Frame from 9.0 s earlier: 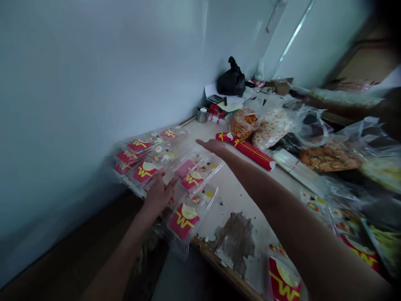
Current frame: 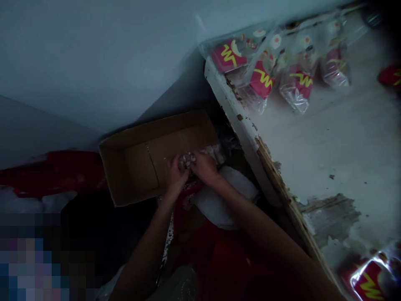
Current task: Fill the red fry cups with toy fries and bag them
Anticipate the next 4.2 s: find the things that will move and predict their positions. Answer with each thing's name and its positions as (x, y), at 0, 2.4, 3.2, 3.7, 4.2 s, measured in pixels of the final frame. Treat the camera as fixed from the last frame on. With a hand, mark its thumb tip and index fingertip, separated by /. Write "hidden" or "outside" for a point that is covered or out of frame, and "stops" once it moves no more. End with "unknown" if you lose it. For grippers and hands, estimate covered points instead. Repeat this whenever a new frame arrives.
bagged toy fry set: hidden (199, 141) (187, 136) (181, 141) (163, 146)
left hand: (186, 170)/(182, 155) (190, 159)/(177, 147) unknown
right hand: (194, 162)/(193, 155) (203, 125)/(199, 130) (211, 116)/(211, 122) (214, 122)/(215, 125) (202, 139)/(202, 129)

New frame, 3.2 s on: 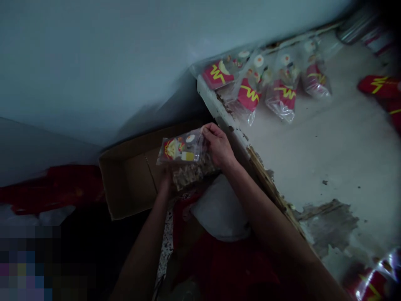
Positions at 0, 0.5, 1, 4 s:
bagged toy fry set: (182, 149) (176, 154) (159, 159) hidden
right hand: (204, 129)/(204, 134) (207, 135)/(208, 137) (196, 152)/(196, 142) (353, 119)/(341, 121)

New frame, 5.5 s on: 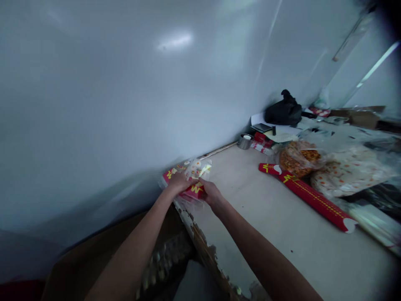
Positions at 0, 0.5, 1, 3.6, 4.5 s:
bagged toy fry set: (174, 174) (178, 172) (160, 187) hidden hidden
bagged toy fry set: (193, 180) (178, 172) (156, 190) hidden hidden
bagged toy fry set: (195, 181) (178, 172) (155, 191) hidden hidden
bagged toy fry set: (197, 181) (178, 172) (153, 193) hidden hidden
bunch of empty clear plastic bags: (379, 226) (379, 226) (379, 226) (379, 226) outside
right hand: (197, 176)/(196, 178) (187, 163)/(180, 166) (149, 204)/(151, 193) outside outside

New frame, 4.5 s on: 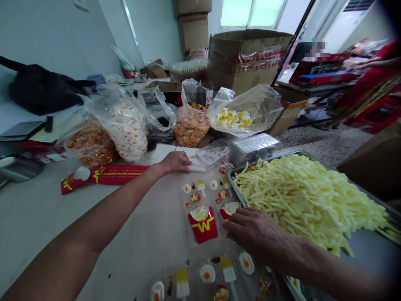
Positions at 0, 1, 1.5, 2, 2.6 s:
bunch of empty clear plastic bags: (179, 156) (180, 136) (137, 146) (113, 229) (120, 244)
clear toy food tray with red fry cup: (200, 212) (200, 212) (200, 212) (200, 212) (183, 213)
left hand: (190, 171)/(190, 165) (178, 142)/(180, 142) (169, 159)/(173, 154) (127, 226)/(119, 213) (113, 215)/(113, 216)
right hand: (230, 234)/(231, 239) (231, 256)/(227, 252) (239, 260)/(233, 255) (204, 237)/(201, 235) (197, 219)/(164, 211)

